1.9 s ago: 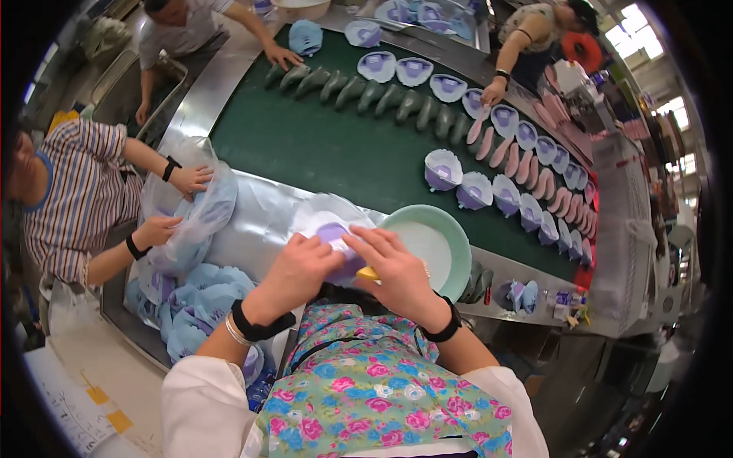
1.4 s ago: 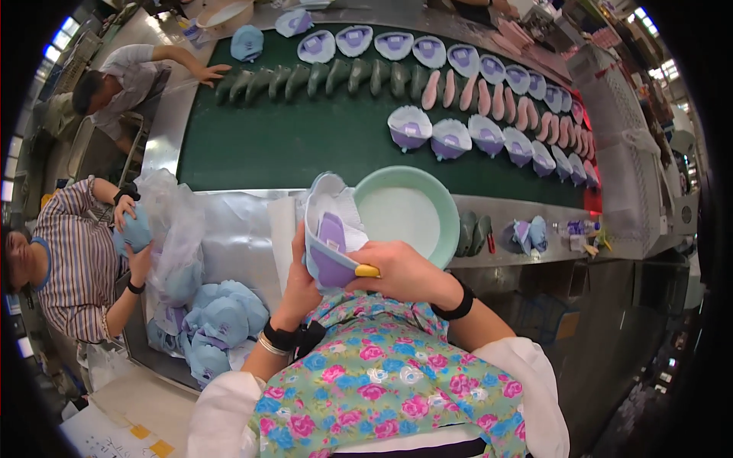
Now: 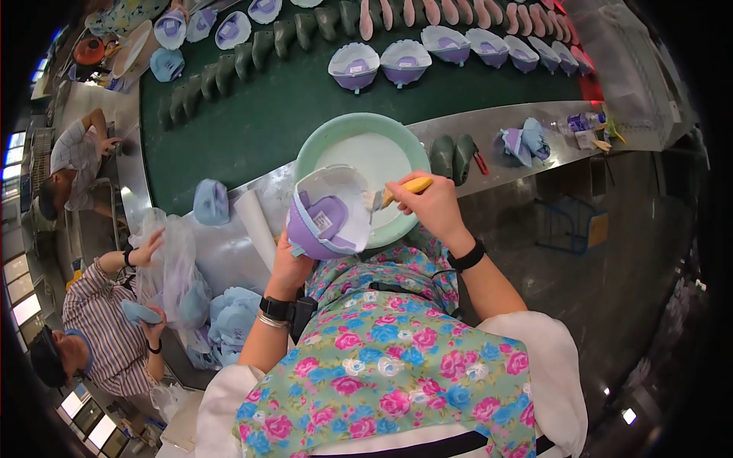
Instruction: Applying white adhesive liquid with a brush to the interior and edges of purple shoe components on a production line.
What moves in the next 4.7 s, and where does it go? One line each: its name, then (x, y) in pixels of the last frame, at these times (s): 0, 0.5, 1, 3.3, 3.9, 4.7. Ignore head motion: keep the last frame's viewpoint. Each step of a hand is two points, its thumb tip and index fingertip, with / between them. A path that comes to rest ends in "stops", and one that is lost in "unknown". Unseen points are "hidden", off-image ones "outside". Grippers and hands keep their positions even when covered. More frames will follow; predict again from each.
yellow-handled brush: (400, 191) (407, 188) (385, 177) (368, 193) (344, 197) (347, 226)
purple and blue shoe upper: (330, 213) (321, 207) (365, 235) (309, 69) stops
purple and blue shoe upper: (211, 202) (211, 202) (211, 202) (292, 313) (279, 263) (273, 230)
left hand: (310, 232)/(306, 206) (291, 223)/(296, 208) (347, 228)/(362, 229) (298, 322)/(300, 299) (266, 271)/(270, 252) (258, 239)/(263, 223)
right hand: (391, 188)/(395, 191) (403, 184)/(407, 186) (384, 183)/(386, 180) (350, 192)/(363, 192) (348, 203)/(348, 191) (340, 222)/(351, 226)

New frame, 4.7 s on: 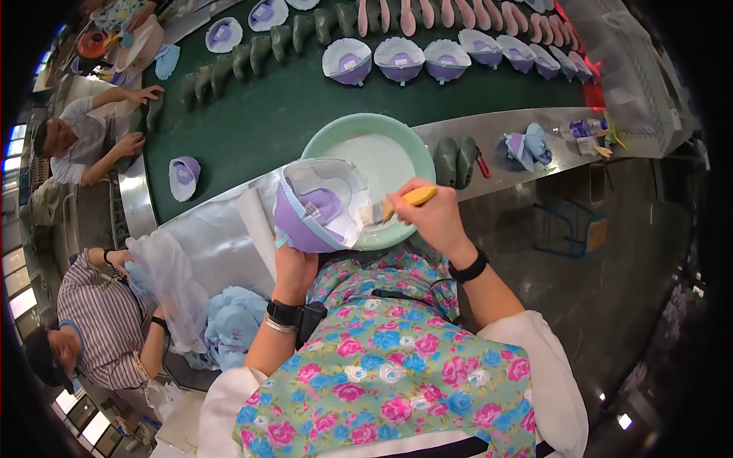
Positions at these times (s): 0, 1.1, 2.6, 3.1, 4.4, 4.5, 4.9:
yellow-handled brush: (396, 205) (451, 185) (292, 271) (326, 234) (352, 226) (344, 250) (354, 182)
purple and blue shoe upper: (321, 206) (286, 95) (301, 78) stops
purple and blue shoe upper: (183, 177) (183, 177) (264, 240) (282, 262) (295, 232) (291, 227) (280, 230)
left hand: (293, 221)/(298, 205) (284, 112)/(277, 106) (270, 268)/(231, 220) (271, 277)/(270, 255) (281, 245)/(275, 218) (277, 242)/(268, 212) (258, 237)/(270, 229)
right hand: (391, 200)/(399, 206) (453, 172)/(456, 181) (288, 288)/(260, 261) (305, 253)/(306, 235) (345, 219)/(355, 227) (336, 239)/(346, 246) (345, 182)/(354, 180)

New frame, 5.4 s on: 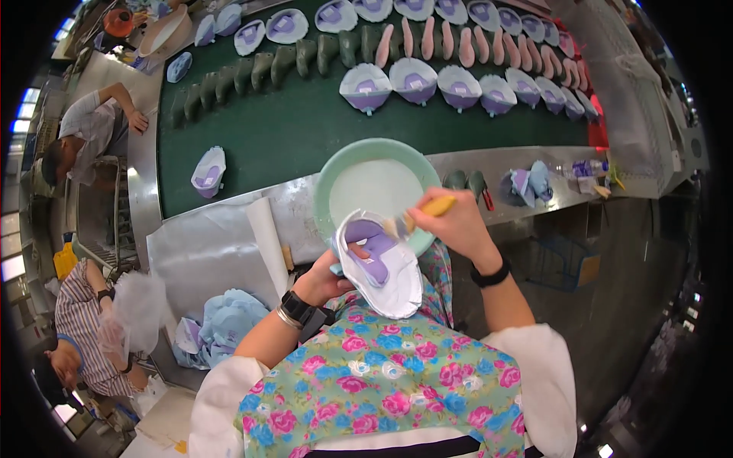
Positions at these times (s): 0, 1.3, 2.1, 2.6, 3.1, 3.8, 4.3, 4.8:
yellow-handled brush: (419, 215) (392, 199) (319, 226) (400, 208) (382, 206) (376, 244) (362, 222) (385, 225)
purple and blue shoe upper: (377, 263) (330, 110) stops
purple and blue shoe upper: (208, 172) (223, 157) (250, 225) (295, 316) (301, 262) (308, 235) (287, 253) (311, 257)
left hand: (358, 254)/(368, 250) (237, 178)/(237, 176) (286, 227)/(270, 185) (305, 321)/(313, 297) (296, 276)/(294, 253) (303, 255)/(292, 220) (280, 248)/(292, 255) (299, 238)/(310, 240)
right hand: (414, 213)/(420, 211) (374, 193)/(369, 194) (299, 247)/(311, 237) (387, 203)/(395, 204) (379, 212)/(381, 203) (365, 237)/(372, 249) (355, 228)/(357, 223) (382, 214)/(390, 218)

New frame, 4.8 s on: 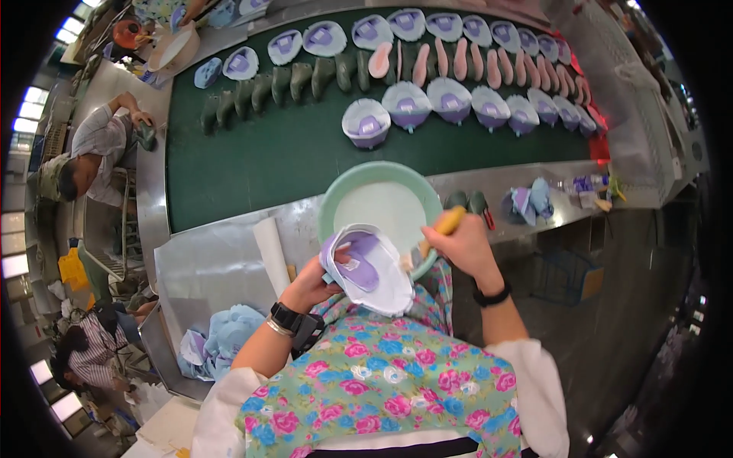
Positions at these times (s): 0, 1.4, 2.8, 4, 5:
yellow-handled brush: (433, 238) (442, 227) (264, 285) (378, 225) (357, 266)
purple and blue shoe upper: (366, 268) (314, 136) (330, 124) stops
purple and blue shoe upper: hidden hidden (209, 262) (282, 290) (294, 246)
left hand: (340, 249)/(350, 252) (322, 164)/(318, 160) (224, 262)/(242, 244) (265, 303)/(273, 290) (278, 256)/(280, 233)
right hand: (431, 228)/(436, 232) (444, 215)/(447, 221) (257, 291)/(239, 278) (372, 228)/(375, 222) (353, 256)/(358, 267)

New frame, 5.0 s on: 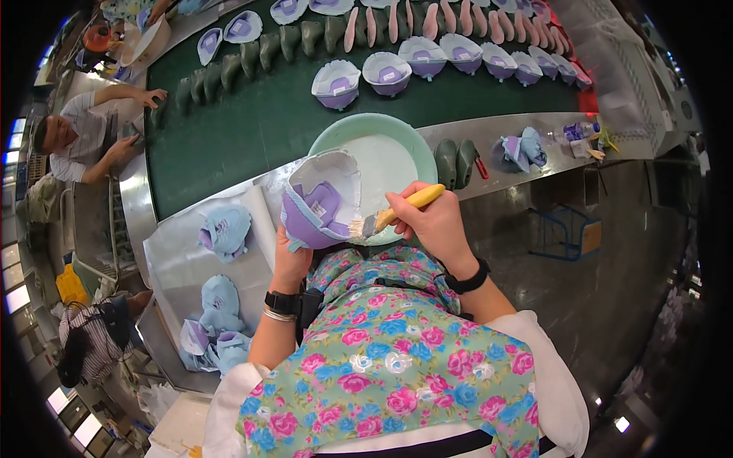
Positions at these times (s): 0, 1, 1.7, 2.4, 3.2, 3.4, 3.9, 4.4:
yellow-handled brush: (395, 210) (388, 183) (440, 186) (290, 199) (324, 223) (381, 181) (375, 186) (351, 183)
purple and blue shoe upper: (321, 202) (352, 234) (300, 90) stops
purple and blue shoe upper: (226, 231) (226, 231) (226, 231) (204, 225) (266, 257) (303, 304) (291, 281) (318, 234)
left hand: (302, 221)/(300, 197) (327, 225)/(334, 235) (304, 133)/(290, 131) (204, 236)/(212, 224) (277, 279)/(242, 245) (300, 307)/(294, 281) (272, 292)/(276, 273) (292, 254)/(296, 234)
right hand: (391, 198)/(396, 212) (381, 182)/(387, 182) (441, 171)/(442, 182) (279, 204)/(274, 197) (307, 234)/(304, 224) (367, 182)/(377, 183) (372, 190)/(374, 184) (351, 193)/(349, 182)

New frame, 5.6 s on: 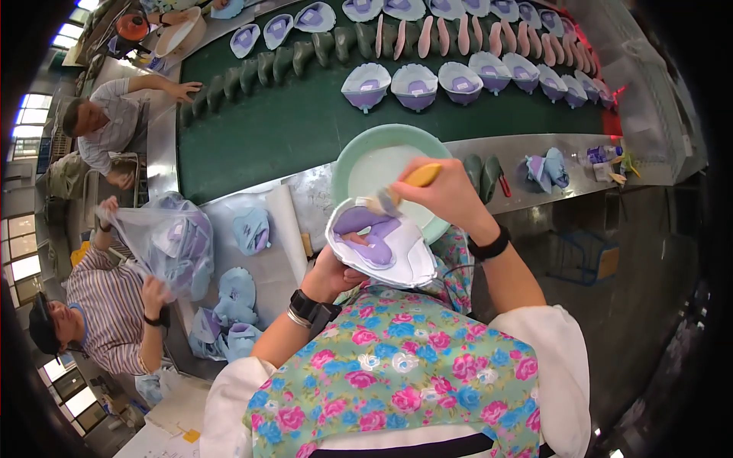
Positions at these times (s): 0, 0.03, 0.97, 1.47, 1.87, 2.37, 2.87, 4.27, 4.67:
yellow-handled brush: (403, 189) (412, 191) (441, 177) (354, 192) (272, 230) (325, 247) (421, 197) (399, 220) (413, 199)
purple and blue shoe upper: (379, 243) (379, 245) (338, 93) stops
purple and blue shoe upper: (251, 230) (251, 230) (251, 230) (244, 227) (243, 212) (283, 252) (329, 309) (332, 209) (332, 212)
left hand: (351, 236)/(362, 241) (354, 232)/(366, 237) (283, 208)/(263, 197) (267, 236)/(249, 225) (279, 244)/(262, 229) (301, 259)/(277, 215) (332, 337)/(340, 305) (313, 234)/(311, 212) (305, 225)/(311, 214)
right hand: (392, 189)/(397, 185) (405, 190)/(411, 189) (437, 156)/(433, 169) (336, 192)/(338, 197) (272, 250)/(261, 227) (314, 259)/(311, 244) (413, 193)/(418, 197) (391, 216)/(397, 221) (406, 196)/(412, 198)

